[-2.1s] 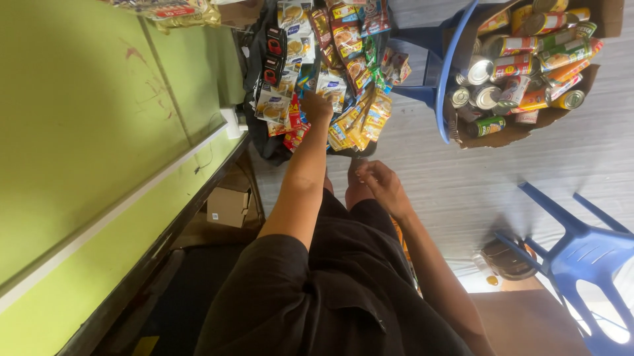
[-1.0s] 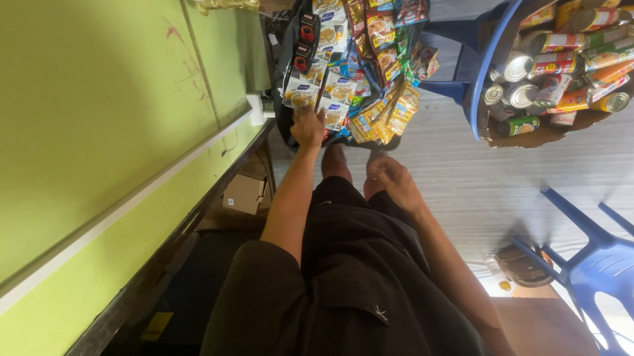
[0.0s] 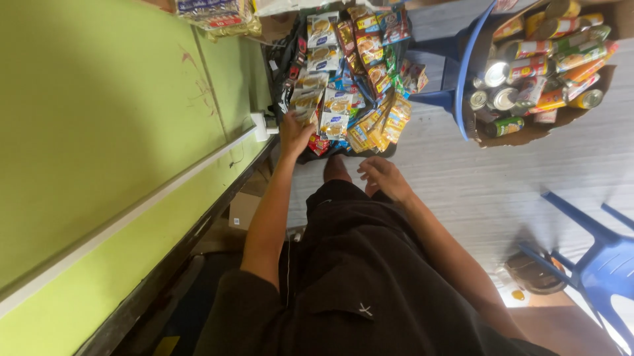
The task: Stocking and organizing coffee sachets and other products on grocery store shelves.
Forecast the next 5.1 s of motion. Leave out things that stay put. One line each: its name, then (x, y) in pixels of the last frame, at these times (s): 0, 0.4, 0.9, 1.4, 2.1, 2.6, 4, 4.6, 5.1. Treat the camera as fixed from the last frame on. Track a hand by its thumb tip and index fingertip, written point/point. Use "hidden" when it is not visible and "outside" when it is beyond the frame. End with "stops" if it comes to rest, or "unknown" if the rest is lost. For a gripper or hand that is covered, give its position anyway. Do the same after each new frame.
long strip of white Original coffee sachets: (308, 96) (305, 163) (312, 183) (339, 195) (362, 212) (359, 186) (346, 202) (356, 177) (341, 160)
left hand: (313, 124)/(295, 113) (317, 181)/(290, 159) (328, 240)/(287, 218) (336, 200)/(300, 161) (361, 202)/(339, 165) (359, 175)/(352, 134) (289, 206)/(321, 152) (370, 180)/(306, 134) (347, 164)/(326, 123)
right hand: (365, 164)/(361, 167) (349, 153)/(330, 166) (330, 171)/(337, 147) (353, 189)/(361, 159) (383, 193)/(390, 169) (389, 176)/(428, 134) (383, 172)/(382, 148) (374, 173)/(376, 130) (359, 179)/(370, 133)

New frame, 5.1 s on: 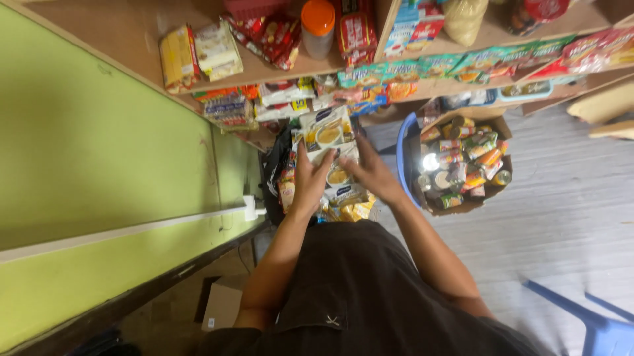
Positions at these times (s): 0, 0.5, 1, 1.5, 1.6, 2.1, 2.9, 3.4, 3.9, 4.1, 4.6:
long strip of white Original coffee sachets: (331, 141) (341, 115) outside outside outside (297, 27) (292, 80) (304, 94) (309, 105) (309, 104) (320, 111)
left hand: (335, 154)/(321, 134) (350, 145)/(316, 104) outside outside outside (308, 70)/(220, 1) (302, 96)/(275, 66) (310, 101)/(283, 73) (310, 104)/(288, 81) (308, 100)/(289, 78) (296, 104)/(320, 96)
right hand: (344, 157)/(348, 132) (366, 149)/(369, 123) (367, 154)/(371, 128) (367, 150)/(366, 133) (371, 141)/(368, 128) (348, 108)/(357, 79) (340, 139)/(361, 109) (345, 145)/(362, 122) (349, 144)/(357, 130) (350, 149)/(352, 143) (339, 126)/(352, 125)

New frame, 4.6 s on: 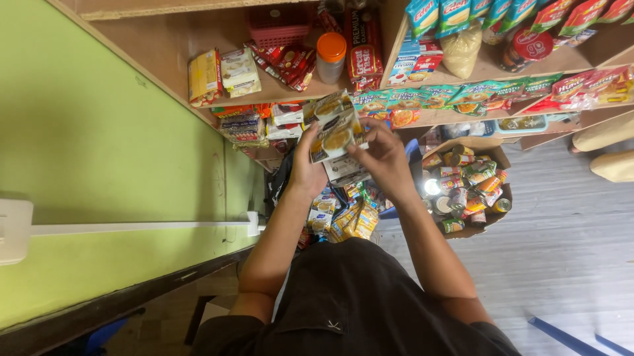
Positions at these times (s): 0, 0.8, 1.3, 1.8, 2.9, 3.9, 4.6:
long strip of white Original coffee sachets: (335, 133) (329, 127) (321, 134) (329, 144) (346, 155) (349, 152) (344, 146)
left hand: (313, 126)/(335, 120) (335, 145)/(323, 122) (304, 126)/(298, 110) (307, 128)/(314, 118) (322, 143)/(351, 138) (322, 144)/(348, 137) (359, 169)/(333, 133)
right hand: (351, 148)/(363, 148) (355, 154)/(364, 128) (354, 177)/(362, 155) (372, 192)/(357, 166) (374, 178)/(379, 166) (378, 164)/(375, 151) (384, 151)/(380, 141)

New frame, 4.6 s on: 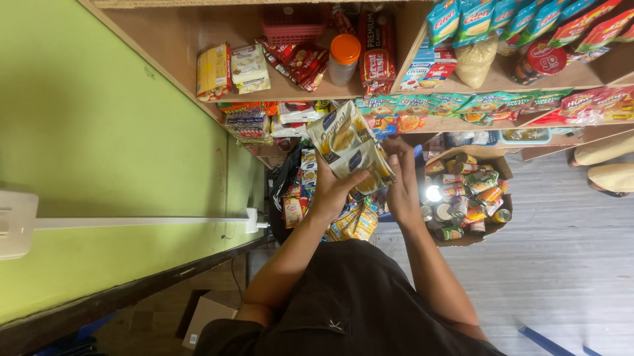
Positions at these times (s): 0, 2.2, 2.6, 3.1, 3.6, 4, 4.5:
left hand: (366, 173)/(340, 135) outside (356, 177)/(356, 155) (326, 218)/(323, 222) (316, 216)/(309, 209) (333, 196)/(319, 181) (335, 203)/(319, 193)
right hand: (392, 155)/(388, 145) (373, 171)/(372, 162) (365, 195)/(361, 188) (362, 214)/(359, 211) (357, 213)/(356, 210) stops

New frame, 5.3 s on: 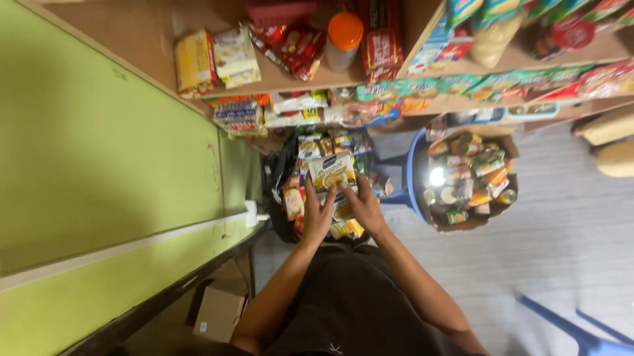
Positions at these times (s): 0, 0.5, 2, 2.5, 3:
folded strip of white Original coffee sachets: (334, 181) (325, 109) hidden hidden outside
left hand: (333, 189)/(314, 170) (319, 122)/(287, 77) unknown
right hand: (341, 186)/(347, 174) (373, 176)/(374, 145) (371, 192)/(369, 172) (365, 196)/(362, 177) (361, 195)/(357, 177)

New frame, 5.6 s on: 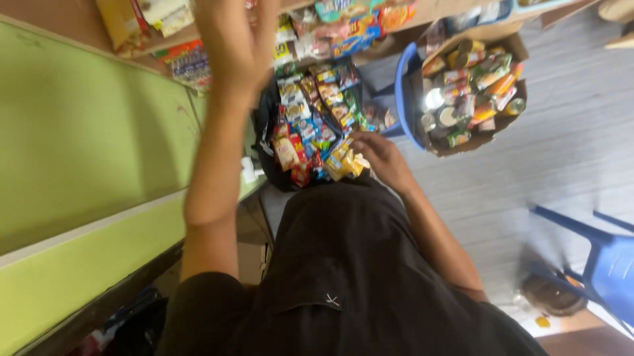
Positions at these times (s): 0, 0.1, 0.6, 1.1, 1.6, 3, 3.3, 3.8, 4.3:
short strip of white Original coffee sachets: (293, 101) (293, 101) (293, 101) (293, 101) (293, 101) (292, 154) (290, 186) (288, 142) (271, 137)
left hand: (282, 25)/(273, 28) (303, 73)/(295, 79) (304, 176)/(303, 178) (305, 165)/(301, 163) (310, 140)/(305, 138) (288, 152)/(282, 140) (289, 183)/(284, 156) (263, 128)/(265, 111) (219, 120)/(215, 99)
right hand: (358, 146)/(352, 137) (358, 146)/(353, 141) (353, 157)/(349, 163) (361, 168)/(360, 159) (363, 163)/(363, 160) (340, 153)/(338, 141) (306, 184)/(294, 153) (302, 152)/(301, 132) (320, 175)/(313, 156)

